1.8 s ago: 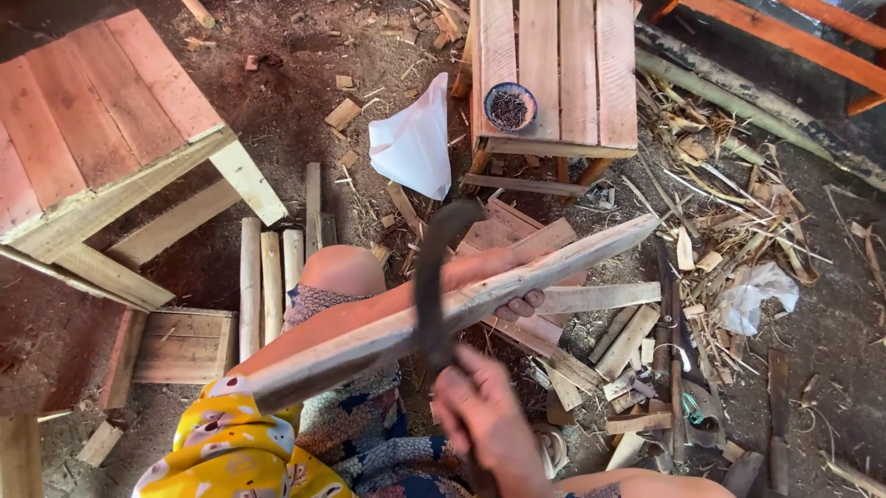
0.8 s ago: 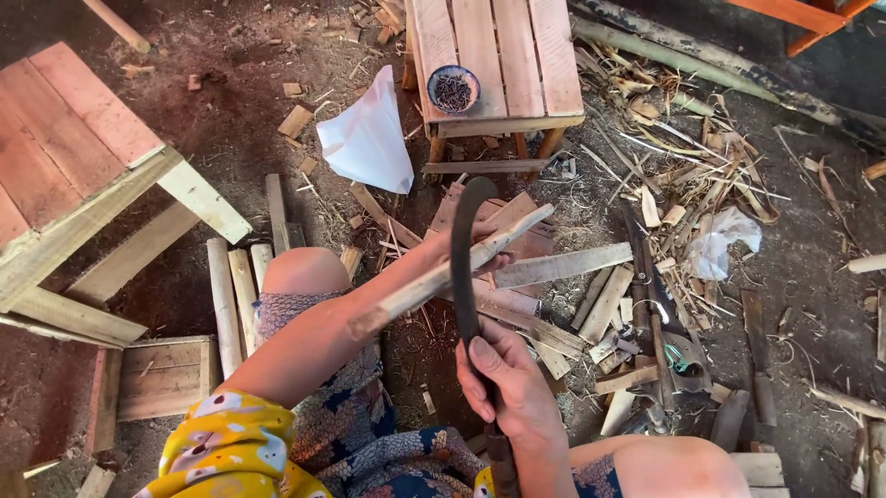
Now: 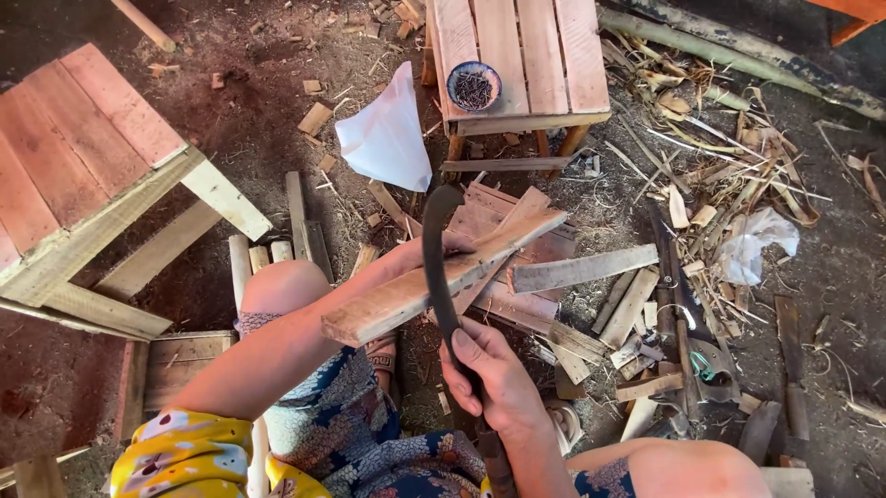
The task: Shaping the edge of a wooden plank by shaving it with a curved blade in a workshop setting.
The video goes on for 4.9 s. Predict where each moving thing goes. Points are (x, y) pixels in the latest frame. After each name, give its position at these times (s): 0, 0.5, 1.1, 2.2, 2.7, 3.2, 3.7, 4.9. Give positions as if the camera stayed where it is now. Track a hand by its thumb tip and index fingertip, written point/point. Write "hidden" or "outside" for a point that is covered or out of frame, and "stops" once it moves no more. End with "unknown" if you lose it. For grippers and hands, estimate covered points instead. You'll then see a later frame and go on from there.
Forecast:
curved blade with wooden handle: (448, 325) (446, 335) (435, 332) (445, 331) (462, 319) (453, 322) (452, 322) (499, 316)
left hand: (465, 256)/(475, 260) (467, 250)/(473, 251) (469, 250)/(486, 246) (471, 254)/(485, 247) (472, 256)/(482, 257) (469, 258)/(488, 246) (470, 259)/(487, 243) (461, 265)/(478, 248)
right hand: (455, 336)/(447, 356) (459, 338)/(454, 359) (445, 349)/(437, 372) (455, 334)/(454, 354) (469, 325)/(464, 342) (460, 331)/(455, 351) (449, 341)/(451, 362) (506, 300)/(496, 327)

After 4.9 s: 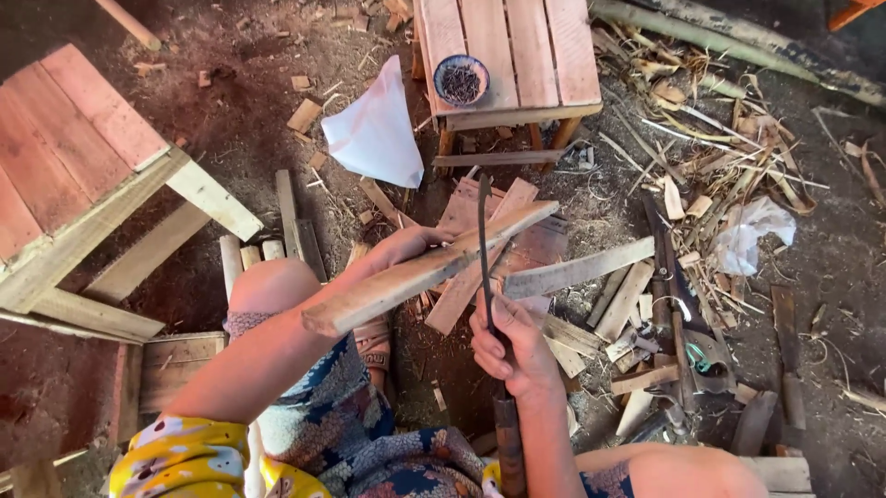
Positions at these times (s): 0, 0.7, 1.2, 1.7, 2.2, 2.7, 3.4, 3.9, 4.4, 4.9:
long shaved wooden plank: (435, 267) (439, 273) (437, 268) (439, 269) (439, 255) (498, 252) (530, 271) (565, 340) (581, 317) (580, 297)
curved blade with wooden handle: (490, 315) (440, 324) (447, 311) (446, 315) (576, 321) (738, 399) (791, 456) (790, 455) (771, 440) (746, 421)
left hand: (450, 264)/(468, 246) (461, 254)/(468, 264) (453, 238)/(452, 259) (456, 243)/(453, 263) (458, 235)/(472, 233) (517, 232)/(522, 223) (552, 267)/(550, 248) (585, 339)/(587, 320) (574, 339)/(587, 316) (406, 229)/(407, 216)
right hand: (496, 299)/(487, 326) (444, 331)/(441, 350) (450, 311)/(441, 338) (458, 307)/(450, 335) (584, 306)/(569, 325) (776, 391)/(735, 402) (824, 451)/(783, 452) (817, 450)/(780, 449) (793, 438)/(762, 439) (771, 416)/(746, 422)

